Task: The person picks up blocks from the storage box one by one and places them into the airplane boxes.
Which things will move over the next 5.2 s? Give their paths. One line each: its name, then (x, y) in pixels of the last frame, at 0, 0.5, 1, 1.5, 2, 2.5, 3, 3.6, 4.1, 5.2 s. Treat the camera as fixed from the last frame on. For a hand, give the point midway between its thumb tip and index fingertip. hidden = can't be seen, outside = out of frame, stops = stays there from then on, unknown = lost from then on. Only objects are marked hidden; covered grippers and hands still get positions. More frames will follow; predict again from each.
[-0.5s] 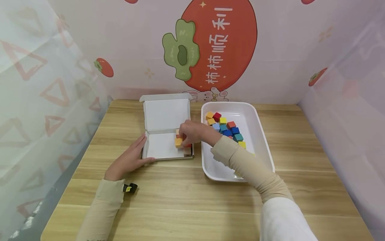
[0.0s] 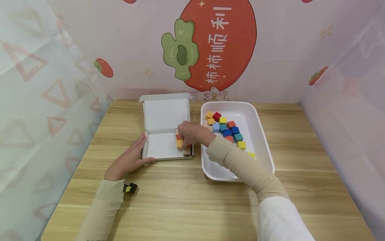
purple block: (227, 151) (227, 151) (227, 151) (227, 151) (226, 151) (226, 151) (217, 137) (192, 136) (179, 144) (180, 151)
right hand: (181, 145) (181, 143) (186, 138) (215, 139) (228, 152) (228, 154) (219, 140) (193, 138) (180, 146) (182, 151)

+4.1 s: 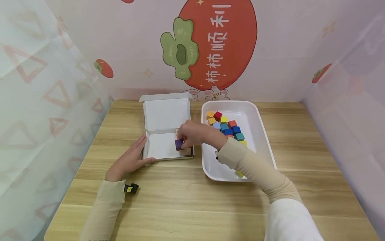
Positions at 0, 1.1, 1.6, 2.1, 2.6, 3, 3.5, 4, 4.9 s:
purple block: (179, 144) (180, 151) stops
plain wooden block: (233, 160) (233, 160) (233, 160) (233, 160) (233, 160) (234, 160) (232, 158) (209, 133) (173, 130)
right hand: (180, 146) (182, 151) (180, 150) (195, 146) (226, 147) (234, 162) (233, 160) (211, 137) (172, 130)

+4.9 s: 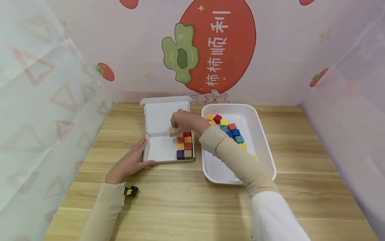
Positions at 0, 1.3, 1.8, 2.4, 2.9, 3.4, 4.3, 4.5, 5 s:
yellow block: (242, 173) (242, 173) (242, 173) (242, 173) (243, 173) (239, 167) (188, 130) (180, 131) (172, 139)
right hand: (172, 133) (170, 133) (191, 136) (232, 154) (243, 175) (241, 170) (189, 133) (180, 134) (172, 140)

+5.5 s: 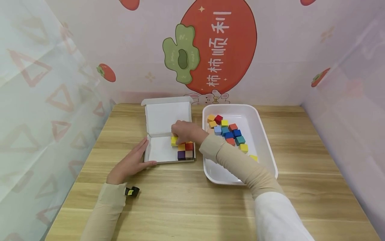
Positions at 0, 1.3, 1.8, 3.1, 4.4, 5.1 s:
red-orange block: (231, 142) (231, 142) (231, 142) (228, 144) (174, 143) (174, 148)
right hand: (176, 143) (207, 131) (231, 138) (230, 147) (175, 145) (174, 146)

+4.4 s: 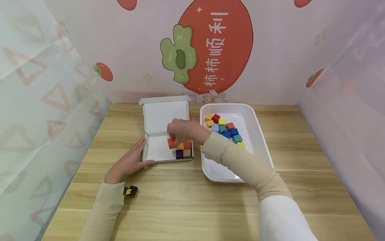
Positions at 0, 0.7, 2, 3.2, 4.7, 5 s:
yellow block: (249, 158) (249, 158) hidden (249, 158) (188, 136) (175, 146)
right hand: (173, 144) (171, 145) (183, 140) (248, 155) (186, 140) (173, 147)

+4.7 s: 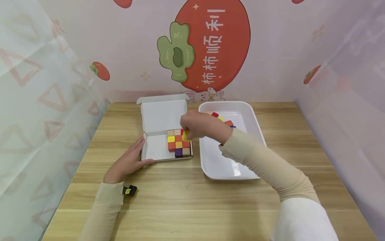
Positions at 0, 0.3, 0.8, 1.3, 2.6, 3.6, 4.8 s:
yellow block: (186, 135) (174, 145) (171, 152) stops
yellow block: (239, 144) (239, 144) (239, 144) (239, 144) hidden (239, 144) (214, 129)
right hand: (185, 139) (172, 145) (167, 149) (167, 150) (193, 140) (240, 145) (214, 131)

